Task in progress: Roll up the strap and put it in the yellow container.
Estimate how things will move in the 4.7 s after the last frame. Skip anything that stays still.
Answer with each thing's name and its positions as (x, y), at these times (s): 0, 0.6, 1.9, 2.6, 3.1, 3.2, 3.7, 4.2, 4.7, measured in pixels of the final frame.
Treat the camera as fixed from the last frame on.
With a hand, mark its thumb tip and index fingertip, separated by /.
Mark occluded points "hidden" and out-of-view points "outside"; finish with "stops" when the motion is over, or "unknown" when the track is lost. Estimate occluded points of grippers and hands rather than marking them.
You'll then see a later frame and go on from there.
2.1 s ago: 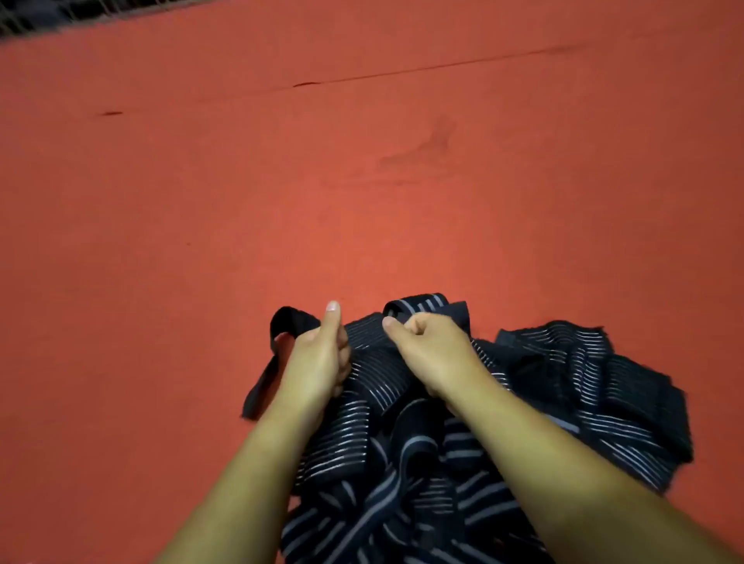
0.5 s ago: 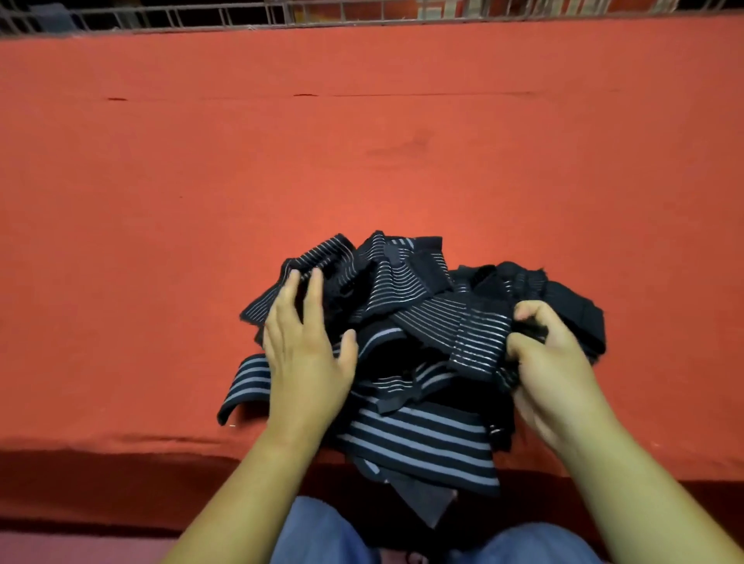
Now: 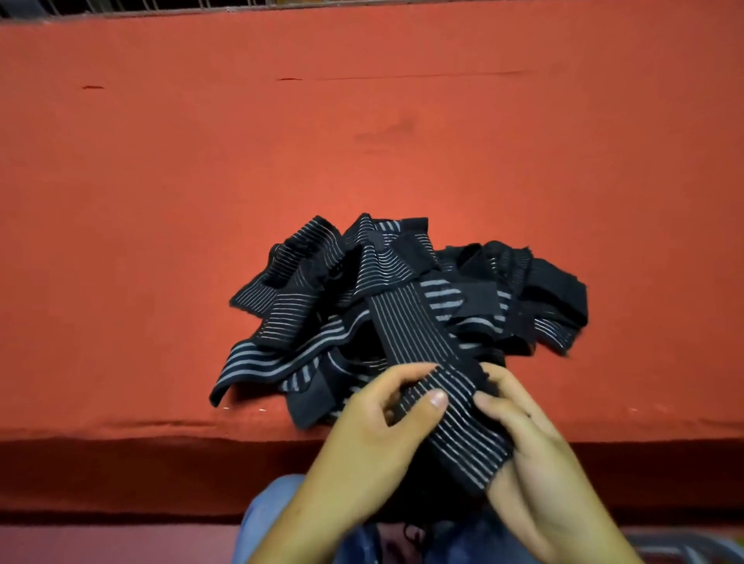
black strap with thin white stripes: (448, 413) (465, 543) (410, 493) (410, 513) (429, 506) (434, 503) (435, 482) (454, 516) (443, 493)
second black strap with thin white stripes: (291, 308) (291, 308) (291, 308) (291, 308) (300, 285) (278, 263) (258, 255) (359, 547) outside
left hand: (440, 396)/(440, 368) outside (385, 436)/(384, 410) (390, 434)/(393, 420) (266, 322)/(277, 298) (256, 289)/(274, 291) (212, 262)/(245, 251) (363, 492)/(388, 446) (258, 485)/(310, 450)
right hand: (471, 404)/(449, 374) (455, 469)/(469, 390) (403, 483)/(379, 491) (417, 493)/(403, 470) (460, 488)/(435, 452) (462, 491)/(431, 465) (461, 473)/(433, 433) (441, 462)/(409, 438) (470, 488)/(459, 452)

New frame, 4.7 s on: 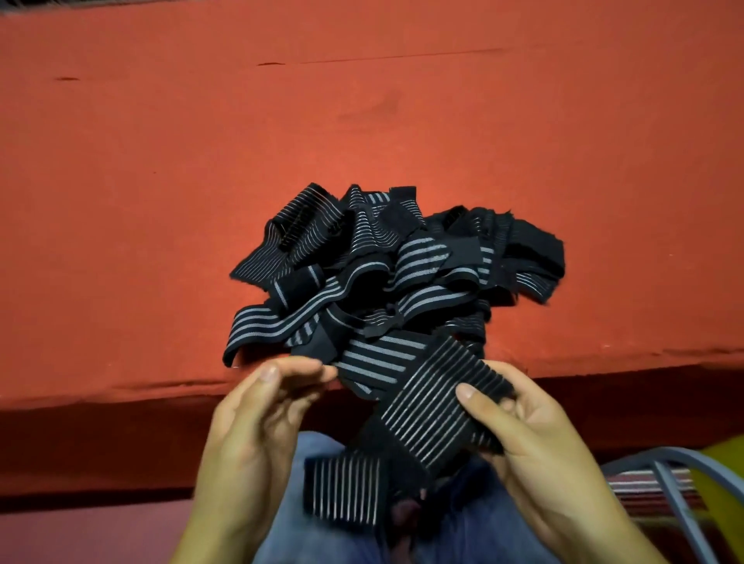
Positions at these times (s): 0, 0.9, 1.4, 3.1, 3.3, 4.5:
black strap with thin white stripes: (439, 401) (424, 425) (405, 423) (442, 513) (468, 539) outside
second black strap with thin white stripes: (349, 486) hidden hidden (381, 480) (339, 438) (402, 512)
left hand: (286, 373)/(323, 366) (400, 416)/(405, 401) (384, 396)/(384, 394) (371, 442)/(389, 416) (332, 418)/(338, 396) (423, 543)/(438, 531)
right hand: (462, 393)/(451, 369) (427, 425)/(428, 400) (418, 420)/(413, 412) (443, 397)/(410, 471) (485, 438)/(444, 496) (481, 517)/(478, 519)

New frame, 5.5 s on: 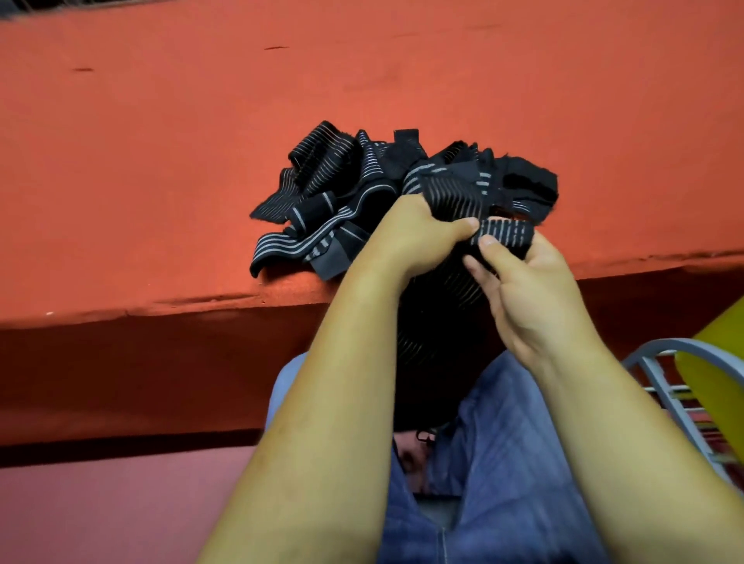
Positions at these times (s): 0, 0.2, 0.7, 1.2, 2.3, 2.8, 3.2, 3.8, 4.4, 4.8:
black strap with thin white stripes: (498, 242) (505, 240) (455, 265) (426, 362) (447, 365) (414, 381) (419, 388) (428, 388) (440, 381) (433, 381)
second black strap with thin white stripes: (451, 198) (468, 199) (413, 219) (346, 337) (374, 318) hidden hidden hidden hidden hidden
left hand: (470, 222)/(464, 232) (488, 222)/(462, 230) (430, 238)/(436, 231) (347, 329)/(371, 326) (380, 335)/(394, 323) unknown
right hand: (482, 239)/(482, 218) (491, 238)/(490, 220) (452, 265)/(442, 260) (432, 321)/(433, 347) (464, 333)/(450, 355) (427, 338)/(410, 355) (435, 353)/(418, 373) (461, 355)/(442, 356) (460, 358)/(437, 335) (459, 359)/(427, 358)

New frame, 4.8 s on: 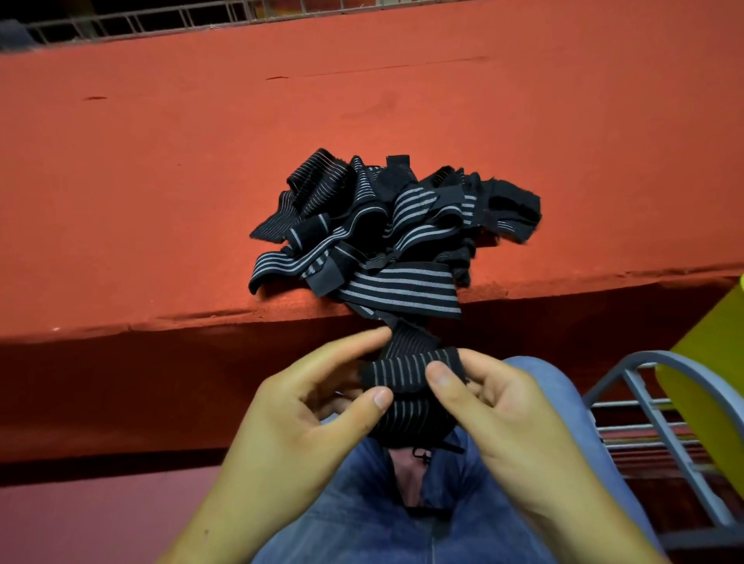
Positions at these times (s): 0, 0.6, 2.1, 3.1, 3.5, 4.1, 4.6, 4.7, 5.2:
black strap with thin white stripes: (410, 390) (400, 402) (414, 400) (420, 407) (417, 404) (428, 392) (427, 392) (427, 392) (435, 398)
left hand: (385, 401)/(391, 334) (370, 399)/(379, 364) (386, 411)/(393, 371) (388, 420)/(396, 375) (390, 413)/(389, 365) (395, 332)/(394, 312) (404, 330)/(395, 316) (403, 332)/(392, 321) (403, 358)/(398, 361)
right hand: (434, 369)/(408, 369) (425, 371)/(396, 391) (418, 384)/(409, 392) (418, 408)/(409, 397) (425, 395)/(410, 391) (440, 392)/(426, 381) (441, 384)/(428, 381) (440, 383)/(428, 381) (448, 379)/(435, 381)

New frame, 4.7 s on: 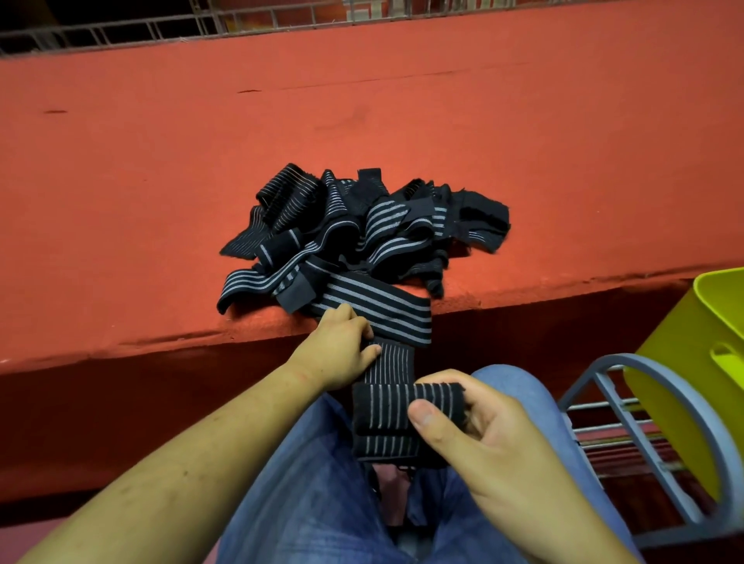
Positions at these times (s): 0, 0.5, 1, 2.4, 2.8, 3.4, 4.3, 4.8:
black strap with thin white stripes: (405, 410) (412, 416) (410, 431) (440, 400) (444, 395) (451, 388) (497, 386) (466, 407)
left hand: (380, 347)/(369, 336) (381, 374)/(376, 377) (377, 386)/(401, 384) (396, 451)/(394, 425) unknown
right hand: (412, 406)/(401, 403) (421, 401)/(408, 403) (423, 391)/(411, 399) (480, 326)/(432, 322) unknown

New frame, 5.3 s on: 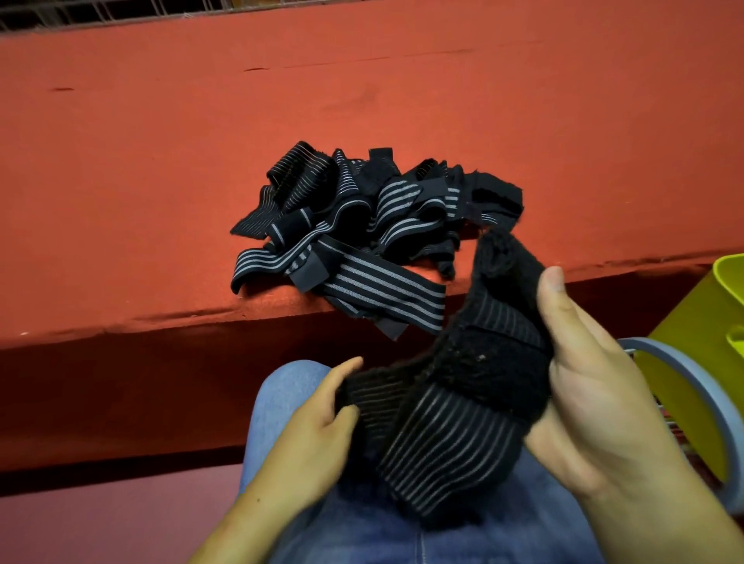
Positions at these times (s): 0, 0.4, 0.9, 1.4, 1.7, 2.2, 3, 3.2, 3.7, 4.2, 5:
black strap with thin white stripes: (477, 372) (456, 354) (417, 375) (423, 378) (418, 376) (420, 378) (423, 378) (417, 377) (414, 379) (412, 370) (413, 383)
left hand: (345, 406)/(362, 359) (372, 349)/(371, 315) (393, 362)/(395, 324) (391, 393)/(399, 338) (381, 380)/(386, 336) (384, 388)/(392, 353) (384, 388)/(395, 351) (394, 384)/(387, 331) (397, 382)/(383, 330) (386, 388)/(392, 338) (384, 379)/(393, 336)
right hand: (542, 275)/(474, 260) (483, 312)/(451, 315) (430, 333)/(401, 364) (444, 349)/(405, 351) (439, 361)/(409, 355) (431, 346)/(405, 353) (436, 343)/(405, 355) (428, 359)/(405, 359) (425, 358)/(403, 356) (428, 351)/(391, 363) (415, 364)/(402, 358)

